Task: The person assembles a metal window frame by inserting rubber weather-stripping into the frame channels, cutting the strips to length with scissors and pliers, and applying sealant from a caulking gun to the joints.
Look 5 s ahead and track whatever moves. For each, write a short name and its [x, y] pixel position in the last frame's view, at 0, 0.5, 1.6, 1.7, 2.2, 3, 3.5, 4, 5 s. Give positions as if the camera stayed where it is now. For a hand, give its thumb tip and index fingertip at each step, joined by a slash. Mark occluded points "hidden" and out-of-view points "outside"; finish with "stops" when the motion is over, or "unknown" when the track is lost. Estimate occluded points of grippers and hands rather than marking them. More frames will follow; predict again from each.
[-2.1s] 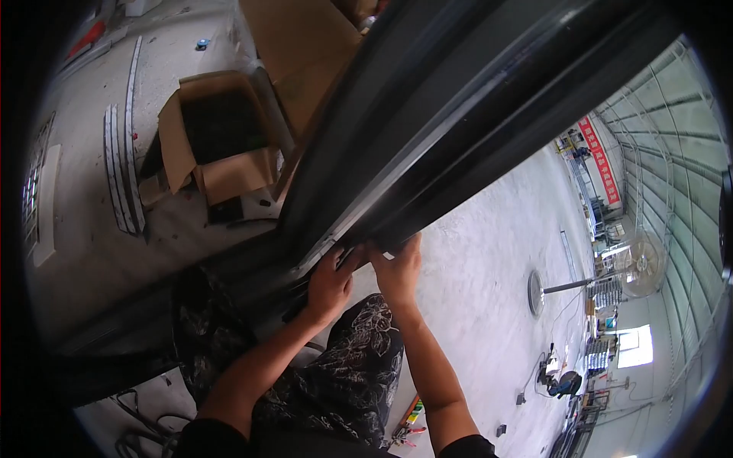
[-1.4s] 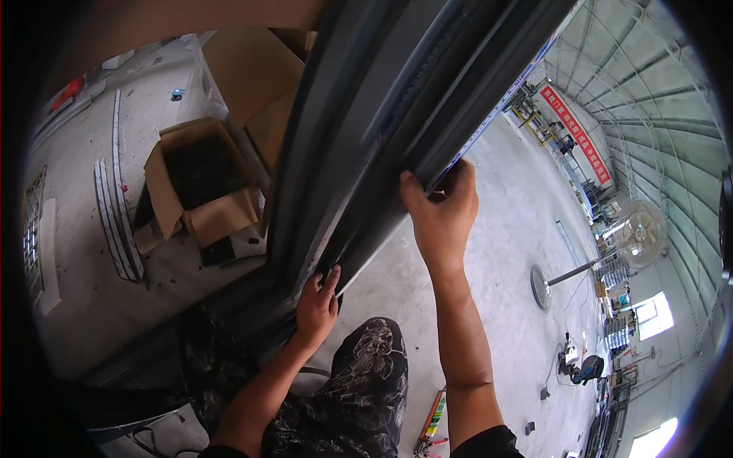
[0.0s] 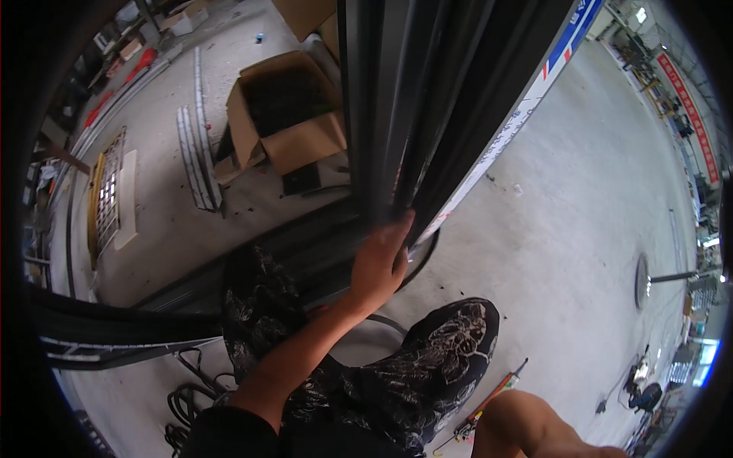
long black rubber weather-strip: [439, 126] [422, 207] [422, 207] [422, 207] [441, 201] [405, 220] [401, 225] [395, 242] [395, 242]
arc-shaped black rubber offcut: [387, 322] [387, 322] [387, 322] [387, 322] [387, 322] [395, 322] [394, 339] stops
left hand: [403, 249]/[408, 210] [331, 223]/[343, 190] [350, 267]/[352, 250] [365, 274]/[366, 256] [387, 252]/[387, 245] [376, 259]/[377, 249] [384, 260]/[384, 248] [341, 256]/[345, 247] [324, 305]/[326, 296]

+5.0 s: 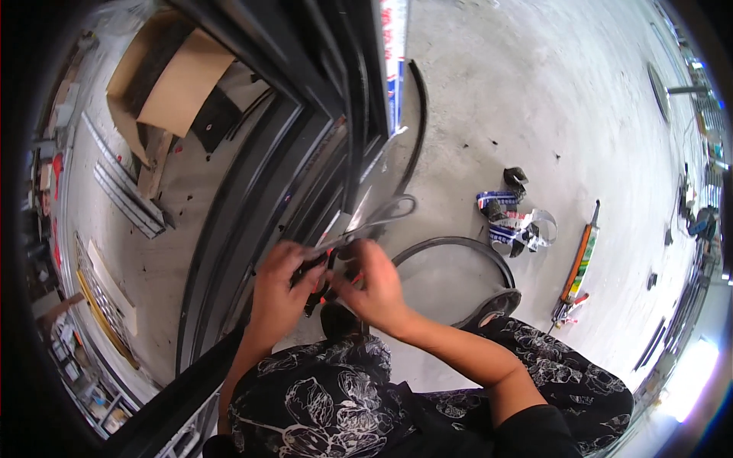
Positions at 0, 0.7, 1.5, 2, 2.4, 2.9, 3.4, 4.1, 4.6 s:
metal scissors: [364, 226] [401, 220] [406, 225] [405, 231] [397, 215] [385, 214] [400, 212] [404, 224] [410, 222]
long black rubber weather-strip: [354, 109] [354, 109] [351, 116] [349, 94] [351, 98] [349, 99] [361, 120] [359, 121] [362, 128]
left hand: [315, 270]/[311, 255] [385, 246]/[381, 234] [356, 182]/[344, 161] [383, 143]/[372, 128] [381, 139]/[368, 130] [385, 143]/[374, 131] [404, 156]/[396, 157] [407, 168]/[398, 159] [409, 173]/[403, 171]
right hand: [333, 278]/[345, 250] [396, 243]/[416, 210] [393, 232]/[406, 213] [392, 239]/[403, 225] [391, 212]/[381, 217] [379, 213]/[368, 223] [395, 205]/[384, 203] [391, 222]/[392, 231] [395, 216]/[394, 226]

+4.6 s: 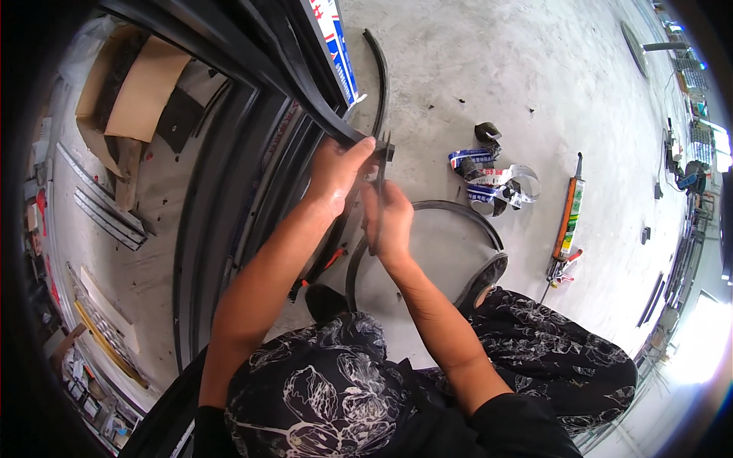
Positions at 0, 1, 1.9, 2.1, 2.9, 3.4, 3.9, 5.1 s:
long black rubber weather-strip: [307, 94] [304, 97] [323, 34] [338, 22] [402, 17] [408, 23] [405, 31] [408, 17]
left hand: [372, 138]/[366, 138] [368, 146]/[365, 146] [344, 125]/[337, 113] [351, 141]/[335, 130] [351, 125]/[336, 100] [362, 126]/[340, 102] [359, 128]/[338, 107] [343, 114]/[334, 102]
right hand: [364, 185]/[366, 195] [372, 197]/[380, 187] [339, 124]/[352, 100] [334, 118]/[349, 104] [337, 96]/[342, 92] [345, 95]/[352, 90] [346, 99]/[349, 91] [359, 105]/[362, 85]

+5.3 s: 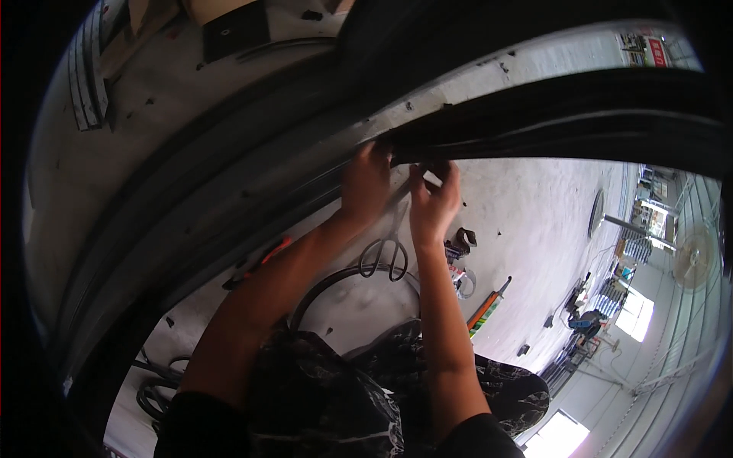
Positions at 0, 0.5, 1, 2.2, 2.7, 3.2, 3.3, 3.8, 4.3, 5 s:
long black rubber weather-strip: [504, 132] [462, 100] [447, 86] [473, 72] [469, 73] [442, 68] [452, 71] [481, 69] [523, 87] [558, 97]
left hand: [385, 158]/[389, 151] [378, 154]/[384, 144] [400, 138]/[388, 132] [425, 131]/[420, 123] [427, 129]/[416, 119] [380, 160]/[381, 151] [367, 167]/[368, 160] [350, 183]/[350, 184] [342, 197]/[343, 195] [436, 172]/[450, 136]
right hand: [416, 168]/[436, 156] [394, 150]/[425, 145] [390, 147]/[421, 143] [421, 137]/[447, 135] [413, 138]/[441, 141] [401, 143]/[431, 143] [401, 143]/[432, 143] [402, 143]/[432, 140] [420, 142]/[447, 132] [469, 130]/[500, 128]

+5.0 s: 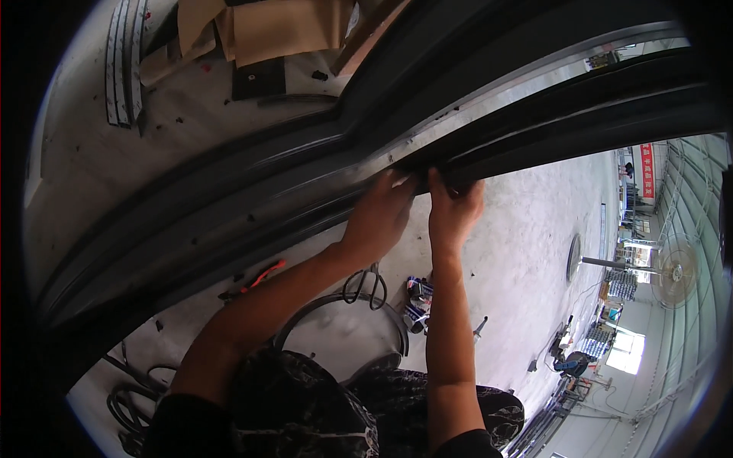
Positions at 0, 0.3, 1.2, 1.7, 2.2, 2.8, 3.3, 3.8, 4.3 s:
long black rubber weather-strip: [504, 137] [501, 131] [512, 126] [506, 135] [503, 129] [491, 136] [476, 128] [494, 124] [520, 114]
left hand: [411, 203]/[421, 175] [418, 212]/[425, 173] [415, 190]/[425, 167] [377, 205]/[382, 194] [355, 214]/[357, 204] [350, 214]/[351, 204] [346, 219]/[347, 209] [369, 194]/[371, 178] [409, 164]/[414, 142]
right hand: [436, 169]/[460, 168] [434, 169]/[460, 166] [444, 166]/[467, 165] [432, 169]/[458, 170] [423, 175]/[450, 177] [415, 176]/[445, 177] [405, 181]/[434, 175] [438, 172]/[459, 170] [470, 152]/[495, 161]

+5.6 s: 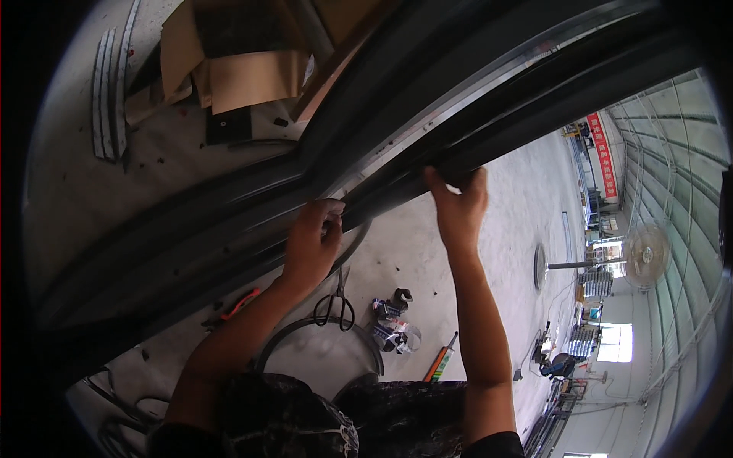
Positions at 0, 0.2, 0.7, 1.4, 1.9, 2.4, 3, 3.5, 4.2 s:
metal scissors: [338, 297] [338, 297] [338, 297] [338, 297] [338, 297] [338, 297] [355, 307] [400, 356] [473, 287]
long black rubber weather-strip: [464, 140] [463, 142] [459, 134] [459, 136] [414, 167] hidden hidden hidden hidden
arc-shaped black rubber offcut: [315, 321] [315, 321] [315, 321] [315, 321] [315, 321] [315, 321] [344, 323] [359, 328] [358, 327]
gently curved black rubber offcut: [350, 248] [350, 248] [350, 248] [350, 248] [350, 248] [350, 248] [410, 280] [419, 281] [421, 284]
crumpled printed protective tape: [393, 324] [393, 324] [393, 324] [393, 324] [393, 324] [393, 324] [393, 324] [398, 324] [501, 227]
left hand: [337, 220]/[341, 207] [333, 230]/[335, 215] [333, 235]/[336, 222] [332, 245]/[334, 234] [323, 244]/[325, 232] [262, 323]/[256, 307] [292, 335]/[285, 326] [293, 330]/[288, 312] [290, 332]/[286, 315]
right hand: [433, 167]/[455, 172] [439, 167]/[460, 174] [441, 160]/[467, 168] [445, 151]/[466, 152] [388, 191]/[418, 177] [337, 322]/[341, 306] [353, 332]/[351, 326] [388, 366]/[393, 356] [470, 295]/[469, 300]

